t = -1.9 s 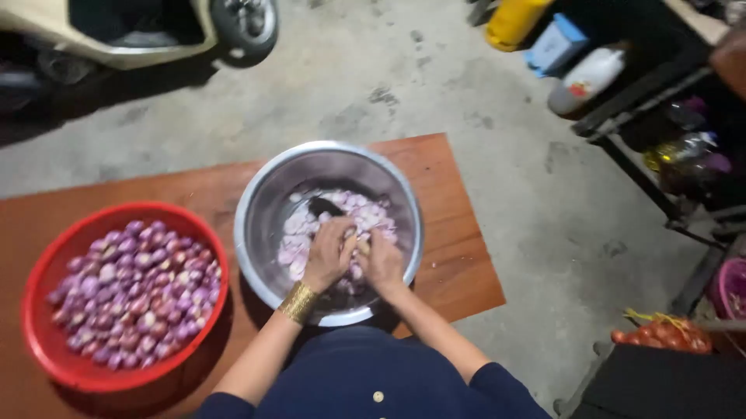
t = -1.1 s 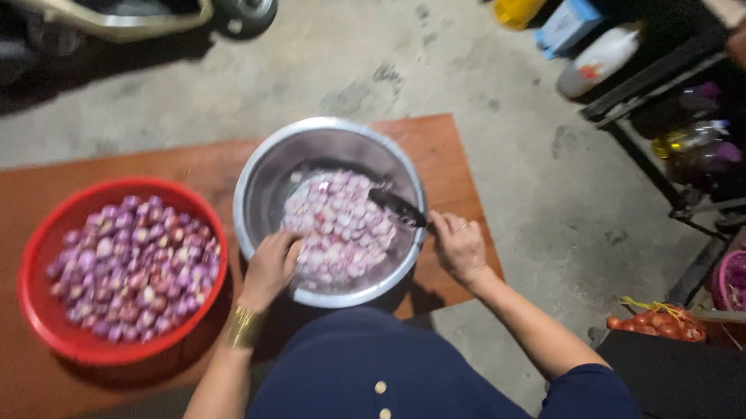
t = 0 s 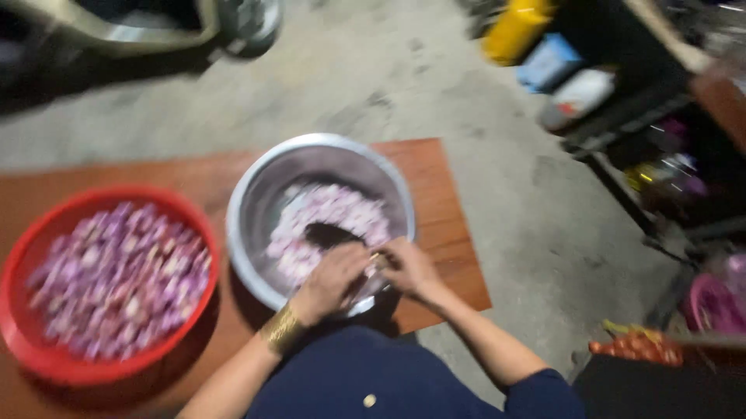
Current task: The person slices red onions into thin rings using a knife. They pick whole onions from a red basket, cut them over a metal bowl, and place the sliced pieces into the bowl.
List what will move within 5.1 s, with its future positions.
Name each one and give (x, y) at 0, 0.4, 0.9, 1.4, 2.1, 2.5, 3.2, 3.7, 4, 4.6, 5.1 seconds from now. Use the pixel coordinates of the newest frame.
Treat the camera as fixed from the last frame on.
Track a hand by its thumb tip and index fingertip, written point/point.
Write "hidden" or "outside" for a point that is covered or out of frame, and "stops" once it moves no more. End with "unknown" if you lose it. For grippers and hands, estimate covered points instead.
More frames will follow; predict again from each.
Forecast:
dark-bladed knife with wooden handle: (346, 242) (368, 247) (381, 240) (343, 244) (350, 234) (335, 229) (323, 232) (323, 226) (313, 243) (319, 224) (316, 238)
small peeled red onion: hidden hidden hidden (131, 305) (290, 221) (301, 225) (307, 228) (309, 230) (293, 236) (309, 235) (291, 231)
left hand: (369, 277)/(375, 258) (339, 266)/(350, 250) (127, 280)/(110, 290) (151, 307)/(139, 307) (284, 217)/(286, 210) (296, 224)/(298, 214) (306, 224)/(306, 220) (307, 224)/(305, 221) (296, 228)/(296, 222) (311, 227)/(309, 225) (299, 219)/(300, 216)
right hand: (382, 273)/(376, 251) (397, 270)/(393, 258) (395, 273)/(396, 264) (362, 277)/(363, 264) (360, 264)/(361, 260) (351, 262)/(350, 257) (338, 261)/(339, 255) (335, 257)/(338, 249) (325, 278)/(327, 260) (333, 256)/(334, 241) (326, 273)/(327, 257)

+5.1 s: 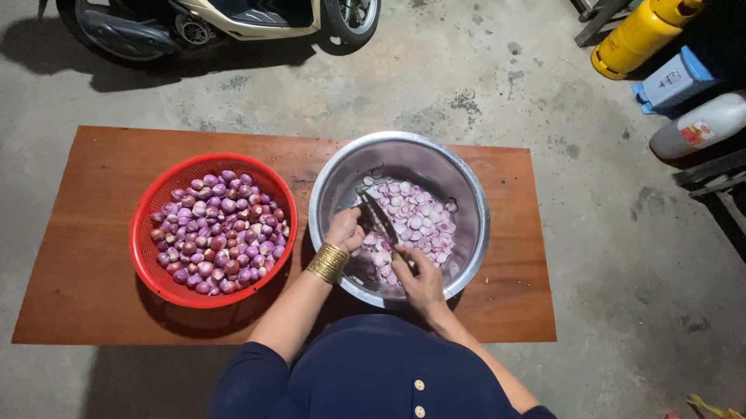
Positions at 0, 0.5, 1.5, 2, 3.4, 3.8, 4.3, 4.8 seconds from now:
dark-bladed knife with wooden handle: (386, 229) (385, 227) (385, 227) (384, 229) (411, 226) (389, 223) (389, 228) (393, 223)
small peeled red onion: hidden hidden hidden hidden (296, 202) (366, 210) (369, 216) (377, 221)
left hand: (371, 209)/(373, 207) (367, 215)/(368, 212) (373, 215)/(375, 205) (371, 218)/(371, 211) (292, 191)/(293, 190) (366, 199)/(366, 198) (370, 204)/(377, 206) (379, 213)/(380, 215)
right hand: (390, 264)/(393, 249) (388, 264)/(391, 250) (393, 260)/(397, 244) (392, 264)/(396, 249) (419, 250)/(424, 239) (397, 259)/(402, 244) (391, 264)/(396, 251) (398, 248)/(401, 241)

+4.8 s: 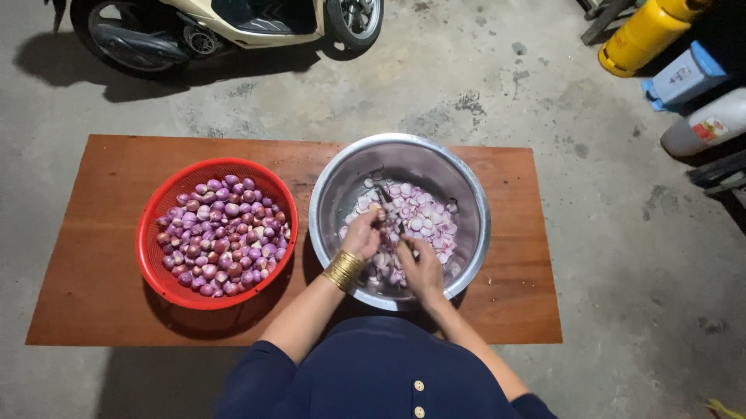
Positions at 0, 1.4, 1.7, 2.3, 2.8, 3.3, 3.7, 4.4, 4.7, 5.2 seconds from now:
dark-bladed knife with wooden handle: (395, 221) (449, 223) (463, 238) (424, 219) (419, 210) (408, 222) (407, 218) (403, 230) (404, 216) (403, 226)
small peeled red onion: (380, 220) (395, 194) (413, 185) (391, 202) (400, 211) (383, 216) (385, 216) (373, 215) (381, 215) (371, 216)
left hand: (381, 212)/(383, 214) (399, 192)/(401, 192) (426, 193)/(420, 187) (394, 192)/(394, 193) (399, 206)/(400, 200) (389, 203)/(389, 198) (383, 208)/(384, 203) (377, 204)/(379, 196) (395, 224)/(394, 210) (370, 209)/(372, 203)
right hand: (400, 246)/(403, 240) (451, 248)/(458, 239) (464, 266)/(473, 256) (429, 239)/(432, 229) (427, 238)/(430, 225) (415, 259)/(418, 244) (416, 248)/(416, 238) (413, 260)/(414, 248) (414, 243)/(415, 235) (413, 254)/(413, 245)

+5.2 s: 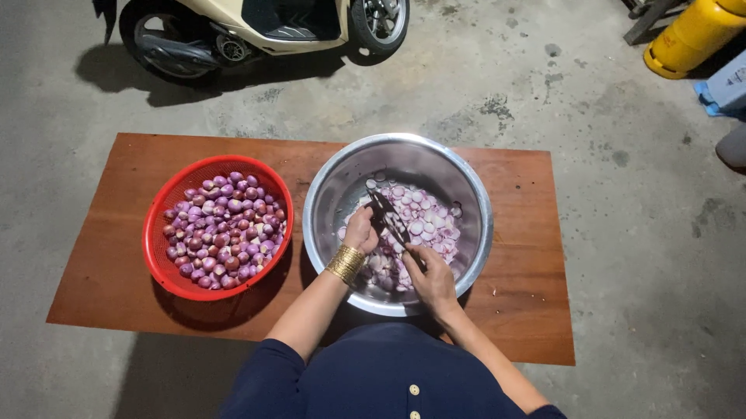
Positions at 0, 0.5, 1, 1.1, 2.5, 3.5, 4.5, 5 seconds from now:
dark-bladed knife with wooden handle: (395, 227) (392, 227) (399, 226) (401, 225) (402, 225) (411, 221) (443, 221) (411, 224)
left hand: (372, 211)/(375, 205) (362, 210)/(363, 208) (382, 213)/(385, 206) (383, 227)/(388, 217) (385, 212)/(387, 214) (377, 209)/(388, 223) (386, 214)/(381, 214) (383, 218)/(384, 204)
right hand: (404, 257)/(405, 248) (401, 255)/(403, 245) (409, 257)/(410, 246) (409, 252)/(411, 241) (414, 257)/(416, 245) (417, 253)/(428, 230) (450, 253)/(475, 227) (420, 251)/(428, 242)

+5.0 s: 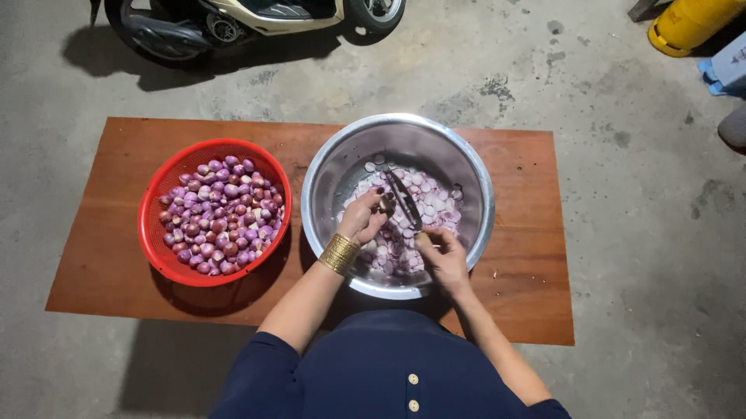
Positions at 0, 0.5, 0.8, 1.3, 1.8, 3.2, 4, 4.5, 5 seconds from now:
dark-bladed knife with wooden handle: (409, 207) (399, 210) (400, 206) (396, 215) (403, 206) (403, 199) (396, 209) (413, 198) (434, 195)
left hand: (381, 201)/(382, 188) (386, 199)/(386, 197) (390, 196)/(389, 197) (387, 199)/(392, 194) (392, 196)/(391, 199) (399, 202)/(400, 204) (388, 204)/(385, 190) (386, 215)/(382, 201) (403, 222)/(399, 208)
right hand: (419, 235)/(426, 225) (407, 241)/(418, 229) (410, 238)/(419, 228) (406, 252)/(410, 237) (408, 234)/(412, 224) (410, 228)/(414, 218) (405, 243)/(408, 232) (420, 234)/(435, 213) (445, 234)/(459, 206)

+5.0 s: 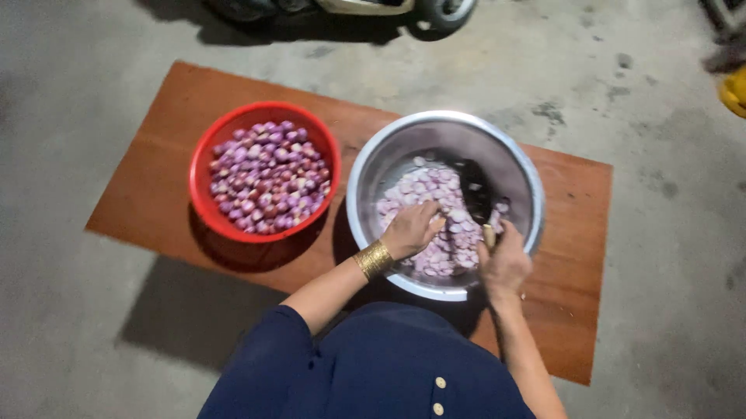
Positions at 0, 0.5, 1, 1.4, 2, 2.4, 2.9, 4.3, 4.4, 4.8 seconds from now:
dark-bladed knife with wooden handle: (479, 204) (484, 205) (480, 222) (450, 209) (435, 205) (441, 201) (437, 207) (444, 201) stops
small peeled purple onion: hidden hidden (291, 151) (420, 192) (415, 191) (423, 197) (417, 198) (423, 200) (428, 204) (423, 197)
left hand: (443, 224)/(440, 209) (276, 152)/(275, 151) (308, 153)/(293, 140) (421, 181)/(423, 183) (421, 181)/(425, 187) (423, 189)/(425, 193) (420, 184)/(425, 191) (425, 192)/(428, 195) (434, 196)/(437, 199) (424, 191)/(428, 191)
right hand: (481, 245)/(503, 220) (487, 237)/(503, 226) (489, 245)/(487, 244) (452, 243)/(465, 229) (437, 242)/(441, 229) (438, 231)/(442, 222) (435, 240)/(438, 229) (441, 236)/(444, 223) stops

